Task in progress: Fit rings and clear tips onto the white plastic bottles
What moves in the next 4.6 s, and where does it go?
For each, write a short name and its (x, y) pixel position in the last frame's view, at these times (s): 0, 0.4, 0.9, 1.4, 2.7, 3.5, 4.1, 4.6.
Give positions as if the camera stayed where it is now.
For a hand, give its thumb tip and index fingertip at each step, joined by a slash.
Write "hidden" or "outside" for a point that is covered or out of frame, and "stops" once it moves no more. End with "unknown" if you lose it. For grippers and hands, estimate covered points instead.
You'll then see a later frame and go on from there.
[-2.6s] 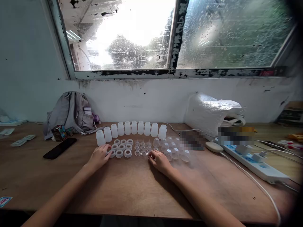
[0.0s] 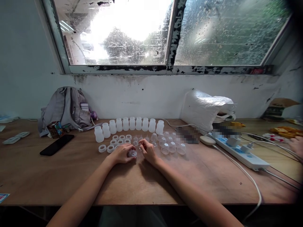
white screw ring: (133, 153) (133, 153) (134, 153) (133, 146) (140, 148) (136, 146) stops
clear nipple tip: (134, 153) (134, 153) (134, 153) (134, 146) (139, 149) (136, 146) stops
left hand: (135, 159)/(136, 152) (136, 160)/(136, 152) (137, 161)/(137, 151) (132, 141)/(132, 143) (139, 153)/(138, 149) (135, 148)/(136, 144) (134, 144)/(134, 143) (133, 141)/(135, 144)

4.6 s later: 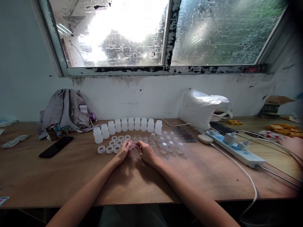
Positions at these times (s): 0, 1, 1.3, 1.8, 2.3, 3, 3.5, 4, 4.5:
white plastic bottle: (98, 136) (97, 134) (97, 131) (130, 146) (129, 146) (129, 145) (129, 145) (130, 146) (131, 147)
white screw ring: (132, 146) (136, 142) (137, 141) (138, 143) (137, 143) (136, 143) (136, 143) (137, 144) (138, 146)
clear nipple tip: (134, 146) (140, 141) (140, 140) (141, 142) (140, 142) (140, 141) (139, 142) (141, 144) (142, 145)
left hand: (132, 142)/(134, 144) (103, 133)/(91, 129) (102, 131)/(95, 130) (130, 151)/(130, 141) (129, 150)/(130, 141) (130, 150)/(130, 141) (129, 150)/(129, 140) (130, 151)/(130, 141) (131, 152)/(132, 142)
right hand: (137, 146)/(136, 147) (143, 141)/(142, 144) (143, 140)/(142, 142) (143, 141)/(142, 139) (142, 141)/(141, 140) (142, 141)/(141, 140) (142, 140)/(141, 142) (142, 140)/(144, 146) (142, 139)/(147, 148)

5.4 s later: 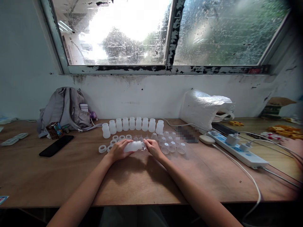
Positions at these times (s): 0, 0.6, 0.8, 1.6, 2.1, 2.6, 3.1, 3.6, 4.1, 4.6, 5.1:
white plastic bottle: (132, 147) (136, 151) (137, 154) (143, 149) (138, 146) (137, 145) (137, 143) (136, 143) (136, 144) (136, 144) (139, 149)
white screw ring: (140, 146) (142, 145) (143, 146) (146, 142) (143, 142) (141, 140) (141, 138) (142, 139) (143, 140) (144, 141) (147, 149)
clear nipple tip: (143, 144) (145, 143) (147, 142) (149, 139) (146, 139) (144, 137) (144, 135) (146, 137) (147, 138) (147, 139) (151, 149)
clear dome cap: (165, 148) (165, 148) (165, 148) (165, 148) (165, 148) (165, 148) (158, 148) (151, 134) (148, 138) (148, 139) (152, 149)
left hand: (133, 152)/(134, 142) (140, 149)/(140, 148) (137, 147)/(143, 153) (146, 154)/(144, 143) (142, 151)/(138, 143) (140, 150)/(134, 142) (138, 146)/(136, 141) (138, 145)/(135, 141) (139, 146)/(136, 141) (139, 147)/(136, 141) (140, 154)/(139, 145)
right hand: (144, 139)/(147, 148) (143, 140)/(139, 139) (143, 141)/(138, 138) (143, 140)/(143, 140) (141, 142)/(142, 140) (163, 148)/(163, 142) (156, 150)/(155, 147) (155, 131)/(153, 129) (152, 134)/(148, 133) (151, 135)/(148, 134) (148, 137)/(146, 145)

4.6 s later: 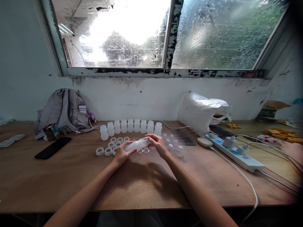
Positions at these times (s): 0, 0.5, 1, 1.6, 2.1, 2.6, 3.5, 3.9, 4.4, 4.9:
white plastic bottle: (133, 147) (135, 152) (135, 152) (137, 152) (137, 154) (101, 127) (97, 134) (97, 137) stops
white screw ring: (141, 143) (145, 152) (144, 153) (145, 154) (145, 154) (100, 120) (95, 128) stops
white screw ring: (115, 151) (115, 151) (115, 151) (115, 151) (115, 151) (115, 151) (115, 151) (115, 151) (127, 151) (134, 152)
clear nipple tip: (145, 141) (149, 152) (148, 154) (149, 154) (149, 154) (99, 116) (95, 126) stops
clear dome cap: (145, 141) (150, 152) (149, 154) (149, 154) (150, 154) (99, 116) (95, 126) stops
left hand: (136, 149)/(134, 144) (138, 156)/(137, 148) (137, 157)/(136, 149) (137, 158)/(137, 150) (136, 159)/(140, 151) (105, 131)/(99, 126) (102, 138)/(95, 132) (111, 137)/(109, 135) (129, 154)/(128, 154) (135, 157)/(136, 148)
right hand: (149, 137)/(146, 137) (146, 139)/(143, 147) (144, 144)/(142, 149) (144, 145)/(143, 149) (144, 141)/(143, 149) (148, 137)/(145, 142) (146, 139)/(144, 144) (146, 140)/(146, 143) (142, 147)/(145, 146) (141, 157)/(137, 149)

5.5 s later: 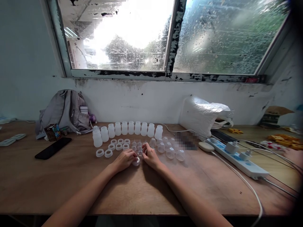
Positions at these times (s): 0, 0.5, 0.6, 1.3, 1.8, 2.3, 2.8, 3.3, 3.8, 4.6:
white screw ring: (136, 161) (138, 153) (139, 153) (141, 151) (138, 150) (132, 151) (135, 148) (135, 149) (134, 150) (136, 147)
clear nipple tip: (136, 161) (138, 155) (139, 154) (141, 152) (138, 151) (135, 151) (138, 149) (138, 150) (138, 150) (139, 147)
left hand: (138, 161)/(138, 158) (135, 150)/(137, 150) (136, 151)/(137, 147) (138, 158)/(141, 148) (135, 150)/(138, 148) (131, 145)/(135, 147) (122, 142)/(121, 141) (102, 139)/(92, 133) (102, 135)/(96, 127) (114, 127)/(114, 126)
right hand: (145, 154)/(142, 149) (139, 153)/(140, 153) (140, 152)/(142, 153) (142, 151)/(144, 151) (138, 150)/(138, 148) (138, 151)/(137, 153) (140, 150)/(140, 153) stops

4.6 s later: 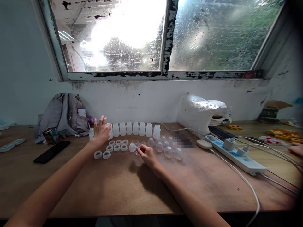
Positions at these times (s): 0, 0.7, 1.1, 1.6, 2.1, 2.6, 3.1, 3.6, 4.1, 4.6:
white plastic bottle: (103, 136) (130, 155) (130, 154) (131, 151) (128, 153) (129, 154) (128, 154) (131, 153) (134, 157) (127, 149)
white screw ring: (132, 148) (137, 142) (136, 145) (137, 146) (136, 148) (137, 152) (136, 152) (136, 148) (138, 149) (132, 143)
clear nipple tip: (135, 148) (140, 143) (139, 144) (140, 144) (139, 146) (140, 150) (139, 150) (139, 145) (141, 145) (135, 140)
left hand: (110, 128)/(111, 128) (135, 154)/(128, 145) (136, 159)/(132, 146) (135, 157)/(131, 146) (131, 157)/(131, 147) (131, 160)/(132, 149) (130, 159)/(131, 148) (135, 158)/(135, 154) (139, 161)/(139, 157) (130, 154)/(127, 143)
right hand: (137, 148)/(138, 152) (143, 142)/(141, 143) (142, 144)/(140, 144) (143, 143)/(141, 143) (141, 143)/(141, 145) (140, 143)/(146, 152) (140, 144)/(144, 153) (136, 149)/(134, 146) (135, 148)/(134, 148) (153, 139)/(154, 137)

